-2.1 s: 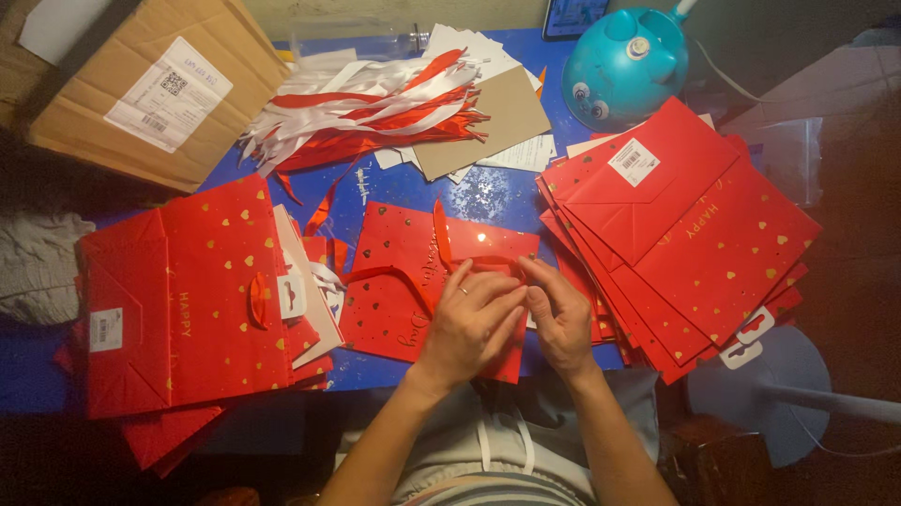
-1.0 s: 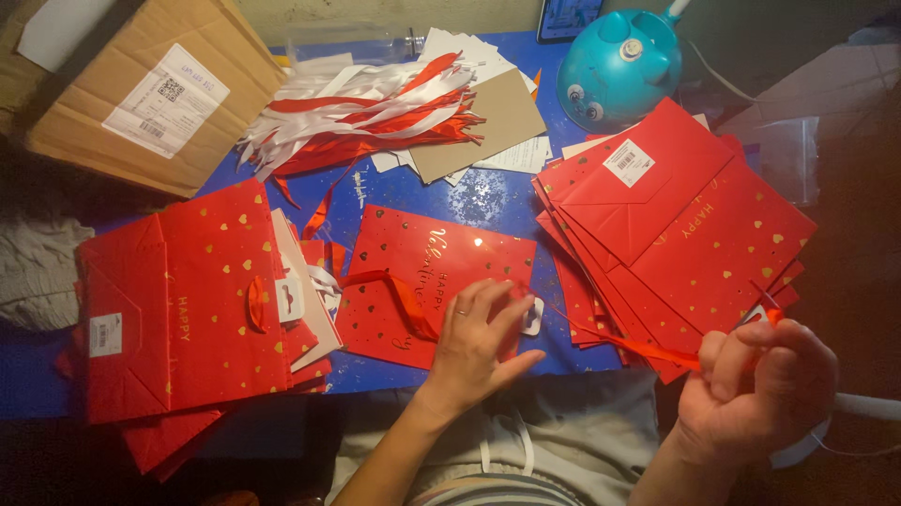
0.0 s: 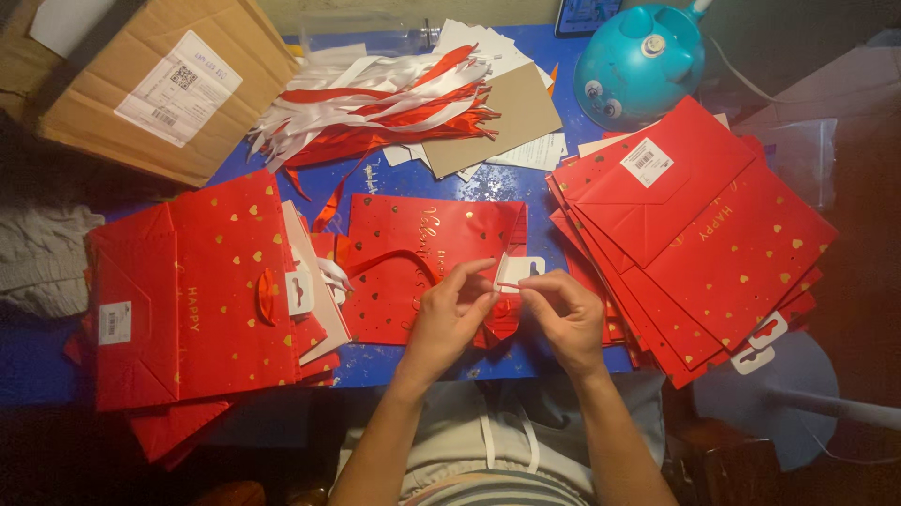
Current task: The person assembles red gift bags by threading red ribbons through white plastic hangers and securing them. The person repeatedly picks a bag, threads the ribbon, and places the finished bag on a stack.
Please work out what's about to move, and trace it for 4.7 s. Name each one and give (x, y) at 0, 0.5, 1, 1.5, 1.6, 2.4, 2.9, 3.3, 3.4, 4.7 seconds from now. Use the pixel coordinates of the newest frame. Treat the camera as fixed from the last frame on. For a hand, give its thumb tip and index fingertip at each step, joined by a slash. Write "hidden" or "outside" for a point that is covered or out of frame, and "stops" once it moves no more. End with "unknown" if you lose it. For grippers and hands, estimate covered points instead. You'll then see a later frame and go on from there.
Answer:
red satin ribbon: (504, 318) (499, 323) (497, 325) (504, 320) (504, 320) (504, 309) (485, 290) (490, 301) stops
left hand: (493, 294)/(491, 260) (485, 304)/(488, 263) (486, 304)/(489, 265) (488, 303)/(495, 271) (490, 304)/(497, 276) (493, 299)/(496, 278) (475, 280)/(476, 267) (490, 293)/(492, 278) (495, 299)/(497, 288) (497, 301)/(494, 293)
right hand: (526, 293)/(523, 286) (515, 304)/(522, 301) (512, 308)/(519, 303) (505, 308)/(512, 301) (506, 307)/(512, 300) (518, 314)/(511, 298) (512, 298)/(505, 275) (514, 300)/(510, 281) stops

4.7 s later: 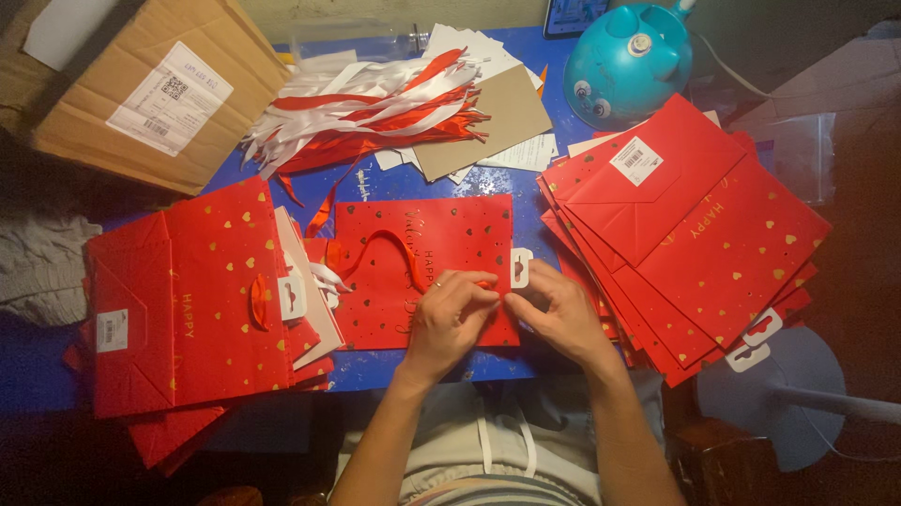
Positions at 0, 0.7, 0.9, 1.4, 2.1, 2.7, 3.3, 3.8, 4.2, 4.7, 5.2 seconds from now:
red satin ribbon: (490, 299) (483, 317) (480, 278) (473, 281) (466, 281) (451, 279) (483, 286) (481, 286) (473, 307) (496, 245) (496, 305)
left hand: (493, 303)/(490, 295) (475, 302)/(470, 298) (490, 309)/(486, 301) (495, 309)/(493, 305) (478, 302)/(473, 301) (449, 294)/(448, 291) (497, 310)/(496, 303) (494, 318)/(491, 315) (459, 339)/(456, 334) (499, 310)/(493, 300) (487, 277)/(492, 270)
right hand: (509, 300)/(506, 284) (511, 300)/(505, 281) (511, 299)/(503, 280) (513, 300)/(507, 284) (519, 315)/(509, 298) (514, 314)/(511, 311) (509, 310)/(514, 310) (510, 310)/(517, 302) (516, 296)/(517, 292) (518, 297)/(515, 269) (520, 297)/(515, 260)

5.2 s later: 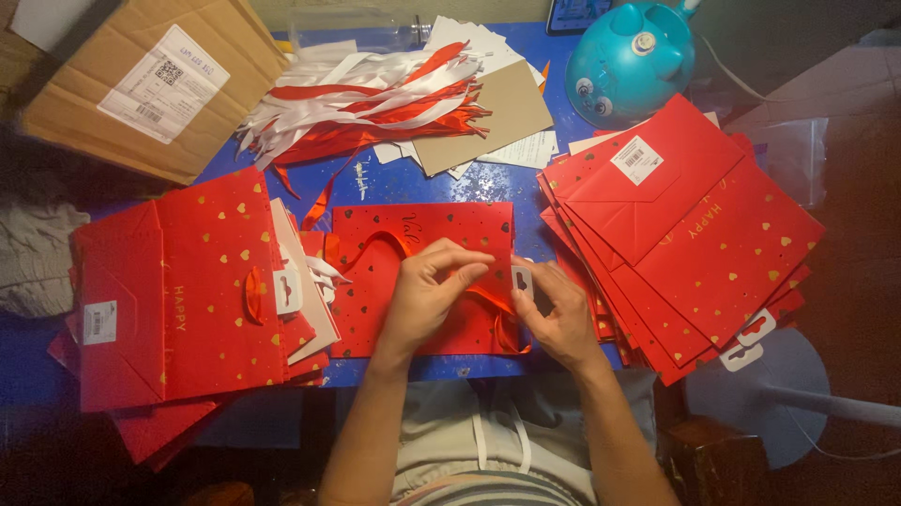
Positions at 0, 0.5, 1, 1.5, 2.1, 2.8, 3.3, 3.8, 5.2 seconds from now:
red Valentine's gift bag: (422, 280) (426, 281) (438, 286) (439, 289) (440, 289) (436, 289) (429, 290) stops
red satin ribbon: (493, 302) (498, 310) (504, 331) (501, 334) (485, 292) (457, 289) (482, 321) (494, 282) (469, 276)
left hand: (484, 274)/(489, 267) (491, 268)/(488, 263) (501, 282)/(503, 268) (501, 285)/(502, 270) (475, 258)/(479, 241) (444, 252)/(450, 226) (504, 286)/(504, 266) (508, 319)/(502, 249) (493, 297)/(487, 241)
right hand: (516, 295)/(512, 258) (516, 301)/(511, 260) (546, 295)/(522, 268) (517, 281)/(521, 273) (542, 269)/(538, 254) (538, 278)/(532, 271) (539, 280)/(533, 283) (537, 286)/(524, 289) (512, 278)/(516, 257)

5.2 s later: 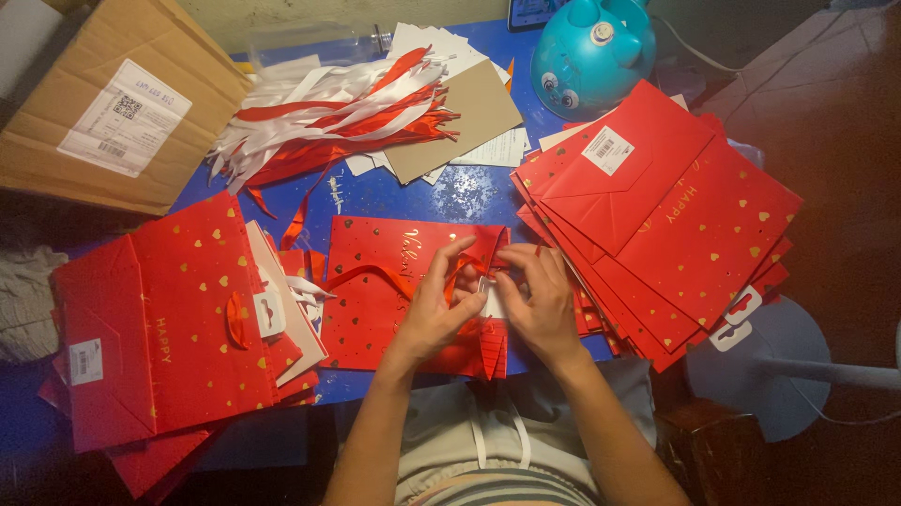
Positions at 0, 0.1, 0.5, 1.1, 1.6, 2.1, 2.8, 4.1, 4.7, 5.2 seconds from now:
red Valentine's gift bag: (415, 297) (416, 296) (414, 296) (414, 297) (414, 298) (415, 297) (419, 295) (445, 297) (485, 224) (196, 304)
red satin ribbon: (458, 278) (458, 278) (459, 277) (459, 287) (511, 294) (553, 305) (494, 348) (526, 312) (415, 298) (288, 282)
left hand: (483, 297)/(473, 241) (482, 298)/(473, 242) (480, 299)/(473, 246) (480, 300)/(470, 245) (480, 301)/(473, 248) (485, 300)/(482, 252) (483, 290)/(488, 254) (475, 295)/(474, 271) (462, 271)/(446, 244) (479, 267)/(467, 243)
right hand: (501, 276)/(503, 255) (495, 278)/(500, 258) (494, 282)/(497, 276) (490, 284)/(494, 276) (493, 286)/(497, 270) (523, 281)/(524, 278) (512, 323)/(496, 319) (541, 312)/(559, 251) (565, 295)/(618, 245) (379, 286)/(369, 220)

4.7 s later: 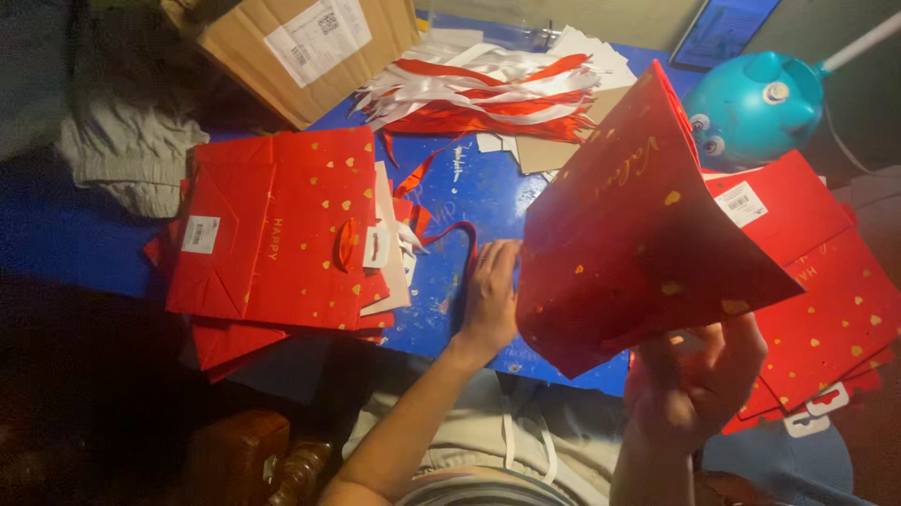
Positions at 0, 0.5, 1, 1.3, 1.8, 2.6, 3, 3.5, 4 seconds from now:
red Valentine's gift bag: (641, 232) (312, 220) stops
red satin ribbon: (490, 286) (390, 229) (380, 225) stops
red Valentine's gift bag: (802, 281) (802, 281) (802, 281) (787, 282) (750, 279) (550, 287) (514, 278) stops
red satin ribbon: hidden hidden hidden hidden hidden hidden (446, 127) (436, 164) (494, 279)
left hand: (530, 277)/(525, 247) (546, 279)/(544, 253) (538, 292)/(540, 272) (528, 296)/(532, 266) (532, 308)/(538, 267) (427, 227)/(438, 205) (524, 152)/(530, 128) (537, 229)/(537, 219) (557, 313)/(560, 303)
right hand: (643, 332)/(719, 300) (458, 263)/(467, 199) (583, 283)/(594, 247) (648, 302)/(703, 270) (591, 297)/(665, 260) (516, 363)/(502, 330) (498, 346)/(493, 317) (540, 313)/(545, 281) (624, 330)/(617, 318)

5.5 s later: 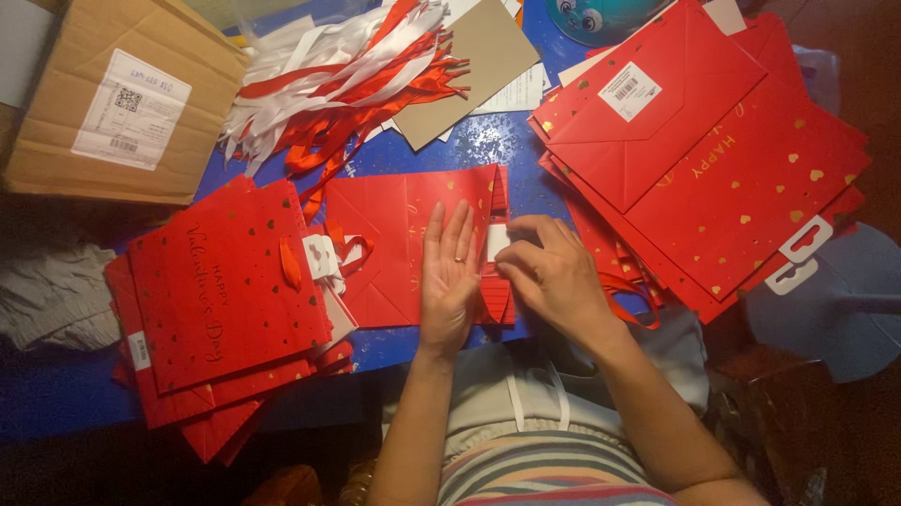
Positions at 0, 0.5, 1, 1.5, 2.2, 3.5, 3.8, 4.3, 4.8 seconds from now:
red satin ribbon: (626, 298) (620, 294) (618, 291) (620, 290) (476, 264) (469, 266) (475, 271) (492, 257) (473, 260)
left hand: (484, 273)/(441, 201) (485, 277)/(444, 200) (502, 273)/(465, 202) (478, 276)/(467, 245) (455, 256)/(448, 248) (494, 274)/(486, 268) (472, 266)/(465, 258) (509, 283)/(498, 262) (487, 270)/(482, 262)
right hand: (503, 270)/(504, 259) (498, 270)/(496, 264) (506, 268)/(502, 260) (505, 271)/(503, 257) (506, 270)/(507, 257) (511, 266)/(513, 242) stops

